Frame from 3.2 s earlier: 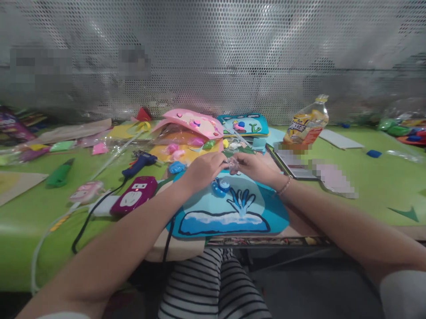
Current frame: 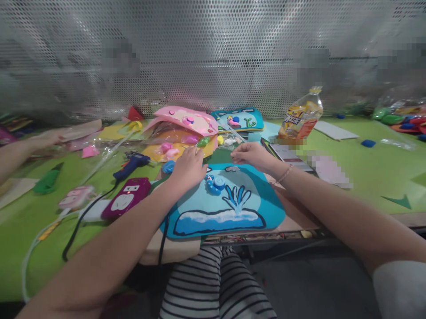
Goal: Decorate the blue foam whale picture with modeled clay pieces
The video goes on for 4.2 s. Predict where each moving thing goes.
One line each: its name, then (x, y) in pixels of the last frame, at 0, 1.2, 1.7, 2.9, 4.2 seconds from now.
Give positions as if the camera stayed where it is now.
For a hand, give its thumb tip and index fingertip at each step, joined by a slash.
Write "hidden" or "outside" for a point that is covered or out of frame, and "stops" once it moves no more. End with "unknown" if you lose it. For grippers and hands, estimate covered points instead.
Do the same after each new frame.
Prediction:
right hand: (228, 156)/(234, 157) (230, 159)/(232, 155) (232, 148)/(239, 157) (231, 162)/(236, 159) (229, 151)/(241, 163)

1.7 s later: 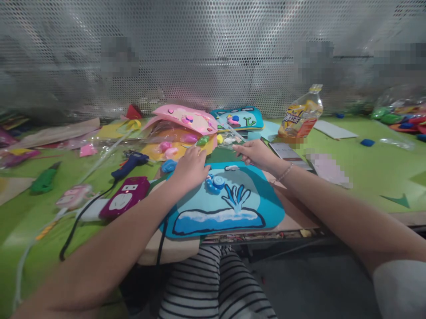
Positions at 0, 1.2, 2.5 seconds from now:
right hand: (231, 147)/(238, 156) (230, 162)/(235, 158) (229, 150)/(241, 162)

